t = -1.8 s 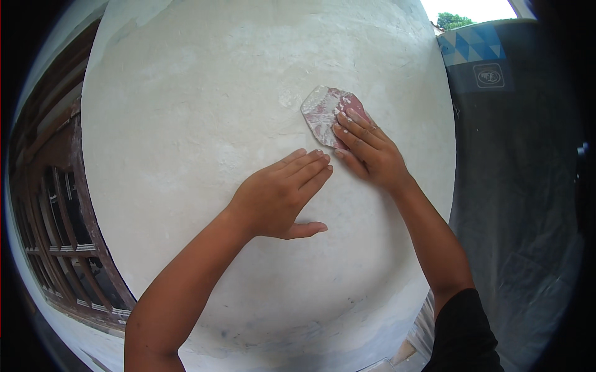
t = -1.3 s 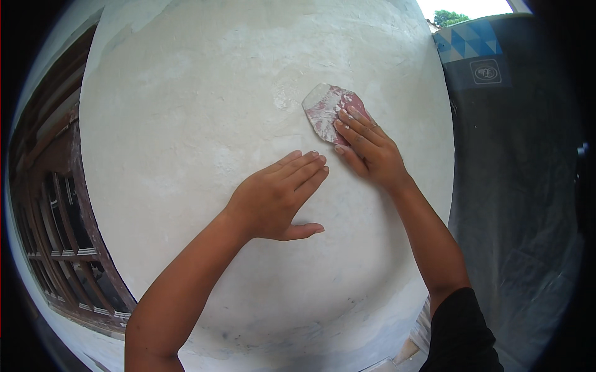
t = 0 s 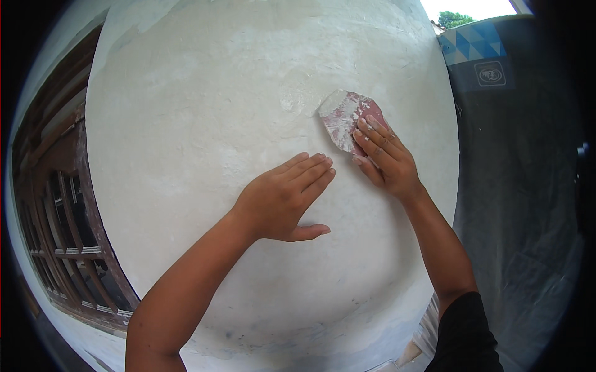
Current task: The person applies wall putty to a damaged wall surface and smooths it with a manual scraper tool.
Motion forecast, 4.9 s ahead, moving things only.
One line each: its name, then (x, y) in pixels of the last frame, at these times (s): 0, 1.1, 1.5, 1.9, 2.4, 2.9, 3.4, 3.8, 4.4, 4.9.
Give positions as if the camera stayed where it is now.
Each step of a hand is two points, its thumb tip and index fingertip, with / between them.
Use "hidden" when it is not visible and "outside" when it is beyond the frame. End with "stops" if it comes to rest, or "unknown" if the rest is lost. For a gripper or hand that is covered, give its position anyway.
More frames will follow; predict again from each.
red putty scraper: (352, 122) (348, 125) (405, 195) (362, 354) outside outside outside outside outside outside
left hand: (324, 226)/(329, 172) (324, 226)/(328, 173) (329, 262)/(328, 206) outside/(290, 359) outside outside outside outside outside outside
right hand: (352, 155)/(351, 132) (349, 160)/(348, 137) (415, 225)/(416, 204) (387, 349)/(373, 352) outside outside outside outside outside outside

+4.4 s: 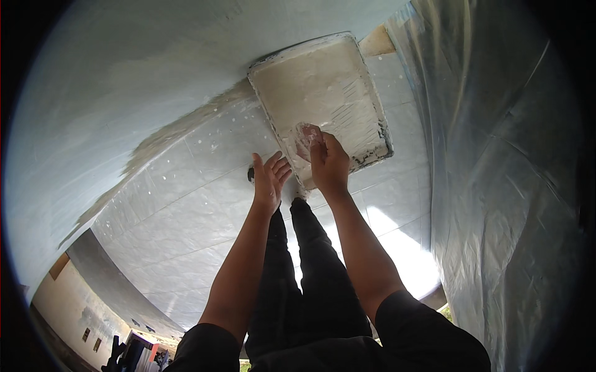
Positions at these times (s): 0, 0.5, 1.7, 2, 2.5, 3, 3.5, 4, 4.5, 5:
red putty scraper: (309, 142) (309, 151) (307, 155) (310, 154) (333, 157) (397, 161) hidden hidden hidden hidden
left hand: (251, 154)/(280, 154) (248, 155)/(280, 155) (249, 153)/(283, 157) (251, 153)/(283, 157) (240, 175)/(266, 169) (126, 286)/(174, 147) unknown
right hand: (310, 146)/(311, 139) (317, 148)/(318, 144) (317, 149)/(317, 149) (321, 145)/(320, 148) (345, 161)/(339, 147) (469, 169)/(428, 140) unknown

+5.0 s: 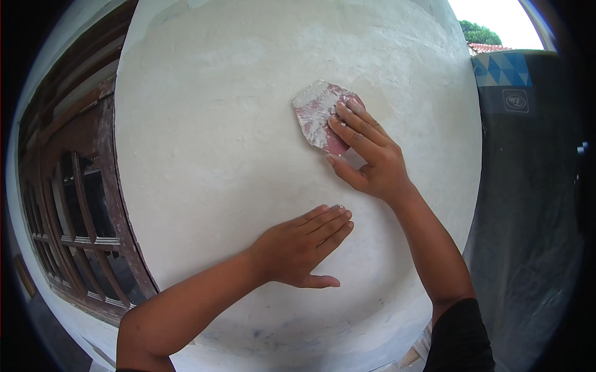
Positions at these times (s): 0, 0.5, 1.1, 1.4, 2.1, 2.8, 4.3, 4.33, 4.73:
red putty scraper: (329, 117) (321, 113) (327, 139) (324, 110) (347, 143) (321, 116) (345, 135) (348, 138) (330, 133)
right hand: (333, 158)/(330, 125) (326, 155)/(324, 122) (332, 172)/(328, 142) (330, 151)/(327, 119) (346, 175)/(347, 147) (325, 156)/(325, 126) (347, 165)/(345, 136) (350, 167)/(348, 140) (338, 168)/(336, 140)

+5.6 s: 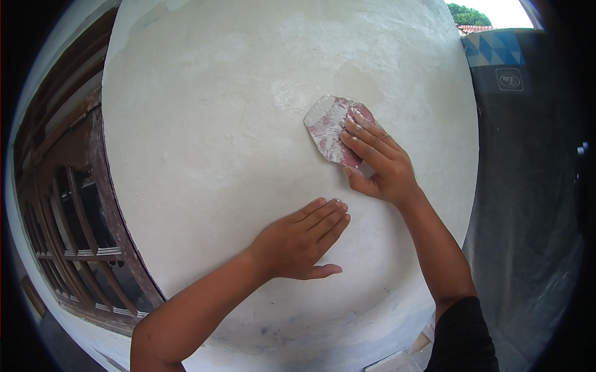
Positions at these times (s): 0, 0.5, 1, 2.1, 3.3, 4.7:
red putty scraper: (340, 131) (355, 137) (352, 127) (330, 118) (349, 129) (343, 135)
right hand: (349, 165)/(343, 137) (358, 167)/(356, 139) (352, 160)/(349, 130) (336, 159)/(332, 130) (352, 166)/(352, 139) (347, 174)/(348, 152)

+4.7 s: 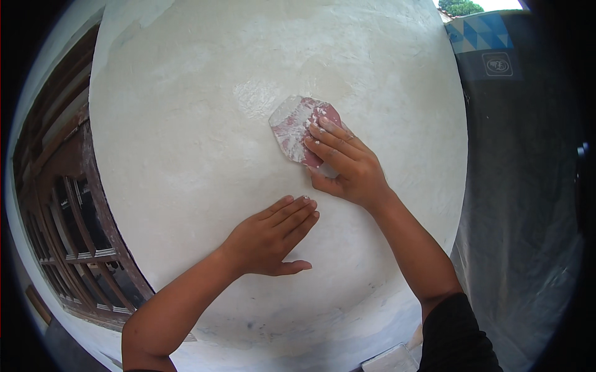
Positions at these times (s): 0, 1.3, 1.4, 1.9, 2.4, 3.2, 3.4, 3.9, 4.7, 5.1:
red putty scraper: (305, 132) outside outside outside outside (268, 242) (277, 234) (287, 238) (257, 235) (282, 223)
left hand: (308, 262)/(312, 215) outside outside outside outside (298, 332)/(274, 292) (305, 334)/(281, 293) (319, 330)/(295, 291) (318, 325)/(296, 290) (328, 329)/(305, 295)
right hand: (314, 170)/(310, 148) outside/(369, 370) outside outside outside/(392, 368) (286, 267)/(268, 256) (299, 260)/(281, 250) (306, 260)/(292, 256) (284, 262)/(269, 256) (297, 254)/(285, 251)

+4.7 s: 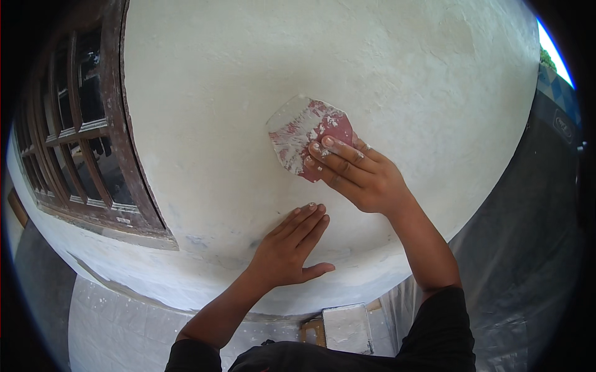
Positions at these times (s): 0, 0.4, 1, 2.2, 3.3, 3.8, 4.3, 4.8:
red putty scraper: (310, 138) (350, 135) (342, 231) (337, 218) (313, 204) (337, 209) (344, 211) (303, 218)
left hand: (332, 265)/(325, 217) (343, 273)/(332, 226) (272, 273)/(265, 271) (255, 266)/(245, 257) (247, 269)/(242, 257) (244, 271)/(238, 258) stops
right hand: (330, 181)/(316, 168) (349, 177)/(342, 169) (360, 239)/(364, 226) (350, 227)/(352, 219) (339, 201)/(345, 186) (354, 212)/(359, 199) (360, 217)/(365, 206) (327, 222)/(332, 208)

